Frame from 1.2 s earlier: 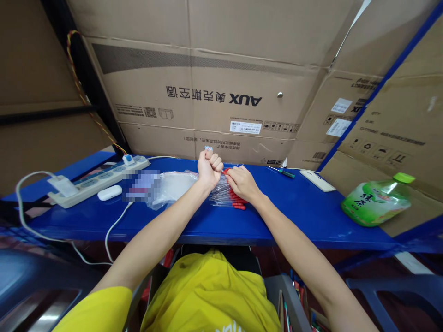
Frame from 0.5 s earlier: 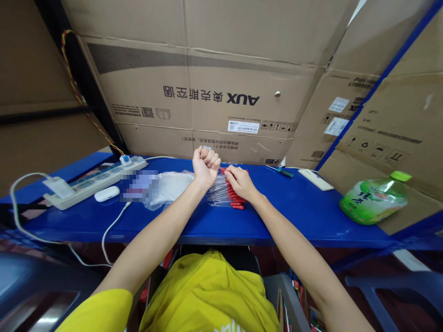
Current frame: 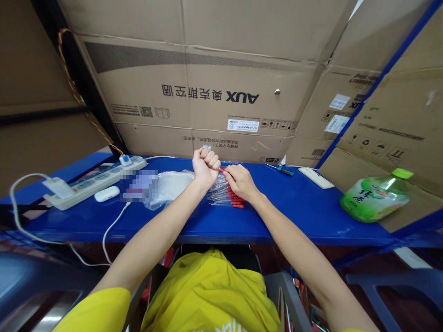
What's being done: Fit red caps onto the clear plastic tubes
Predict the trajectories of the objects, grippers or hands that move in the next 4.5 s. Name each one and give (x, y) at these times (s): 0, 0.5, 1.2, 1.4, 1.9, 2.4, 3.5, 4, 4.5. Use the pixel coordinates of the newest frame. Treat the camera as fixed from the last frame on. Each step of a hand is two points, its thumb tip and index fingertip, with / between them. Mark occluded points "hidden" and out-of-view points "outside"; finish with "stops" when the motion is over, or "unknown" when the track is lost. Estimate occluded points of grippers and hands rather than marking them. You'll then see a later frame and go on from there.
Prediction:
left hand: (204, 147)/(201, 161) (205, 149)/(202, 162) (204, 147)/(201, 160) (205, 148)/(201, 161) (204, 147)/(201, 161) (207, 155)/(210, 158) (218, 170)/(221, 170) (224, 163)/(221, 151) (221, 162)/(222, 164)
right hand: (224, 173)/(226, 180) (223, 174)/(225, 181) (223, 173)/(225, 180) (223, 173)/(225, 181) (223, 173)/(224, 177) (234, 169)/(232, 170) (232, 168)/(229, 167) (237, 163)/(236, 163) (242, 164)/(240, 163)

